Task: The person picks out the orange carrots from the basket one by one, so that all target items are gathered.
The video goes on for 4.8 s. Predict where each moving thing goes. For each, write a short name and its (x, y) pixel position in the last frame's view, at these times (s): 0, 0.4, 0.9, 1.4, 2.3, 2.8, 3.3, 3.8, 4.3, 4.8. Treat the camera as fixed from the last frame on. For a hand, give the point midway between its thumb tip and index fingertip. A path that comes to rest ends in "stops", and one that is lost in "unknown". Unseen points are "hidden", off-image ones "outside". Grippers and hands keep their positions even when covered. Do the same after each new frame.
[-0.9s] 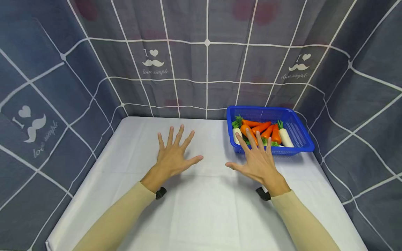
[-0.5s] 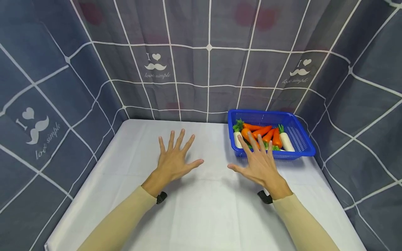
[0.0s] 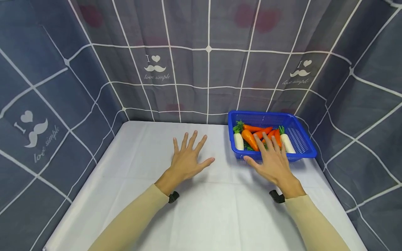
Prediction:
blue plastic basket: (271, 135) (271, 135) (271, 135) (267, 136) (259, 146) (249, 152) (240, 156) stops
left hand: (209, 148) (225, 147) (235, 150) (235, 153) (224, 165) (212, 173) (201, 180) (201, 175) (217, 157) (227, 157)
right hand: (250, 146) (271, 141) (298, 138) (303, 139) (296, 145) (286, 150) (278, 154) (273, 153) stops

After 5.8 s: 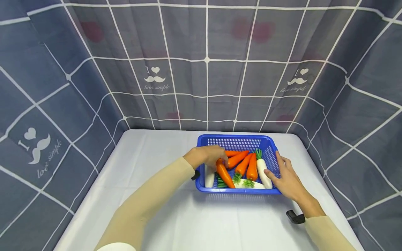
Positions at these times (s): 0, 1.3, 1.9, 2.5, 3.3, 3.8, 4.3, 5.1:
orange carrot: (224, 173) (187, 145) (153, 152) (135, 161) (134, 163) (136, 168) stops
left hand: (220, 170) (187, 152) (150, 159) (129, 168) (126, 168) (129, 162) (144, 151) (193, 141)

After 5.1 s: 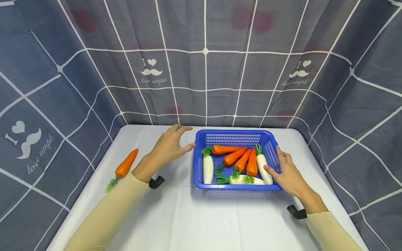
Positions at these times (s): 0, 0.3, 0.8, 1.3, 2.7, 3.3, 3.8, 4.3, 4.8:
orange carrot: (224, 149) (224, 149) (224, 149) (227, 150) (223, 142) (200, 134) (179, 140) (160, 152) (148, 161)
left hand: (192, 137) (211, 138) (229, 145) (229, 154) (222, 146) (200, 138) (179, 145) (160, 156) (146, 166)

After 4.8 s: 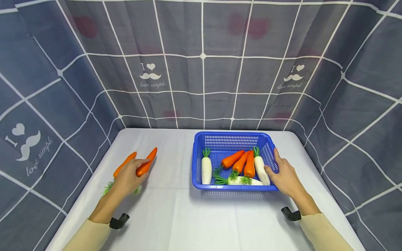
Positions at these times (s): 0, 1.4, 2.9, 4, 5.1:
orange carrot: (146, 163) (133, 168) (136, 168) stops
left hand: (145, 168) (130, 172) (183, 145) (234, 147) (233, 157)

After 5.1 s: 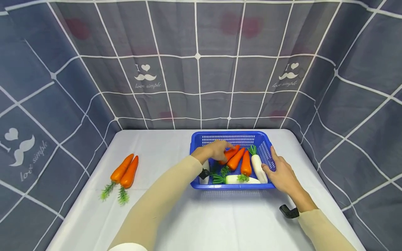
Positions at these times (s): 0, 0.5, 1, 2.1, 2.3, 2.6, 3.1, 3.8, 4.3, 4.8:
orange carrot: (229, 154) (222, 145) (197, 144) (147, 169) (142, 171) (139, 171) stops
left hand: (230, 156) (223, 147) (197, 146) (148, 171) (142, 173) (138, 174) (137, 172) (145, 167) (172, 154) (210, 148)

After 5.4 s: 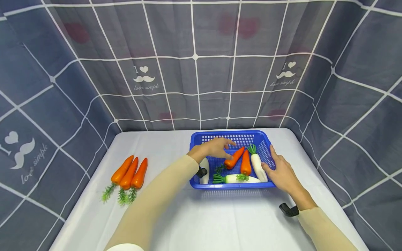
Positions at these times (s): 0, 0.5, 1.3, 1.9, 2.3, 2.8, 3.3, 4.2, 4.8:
orange carrot: (234, 159) (235, 159) (234, 158) (229, 147) (217, 142) (197, 147) (176, 154) (152, 170) (151, 173)
left hand: (235, 153) (238, 162) (236, 163) (232, 153) (221, 149) (200, 154) (177, 161) (155, 177) (152, 178)

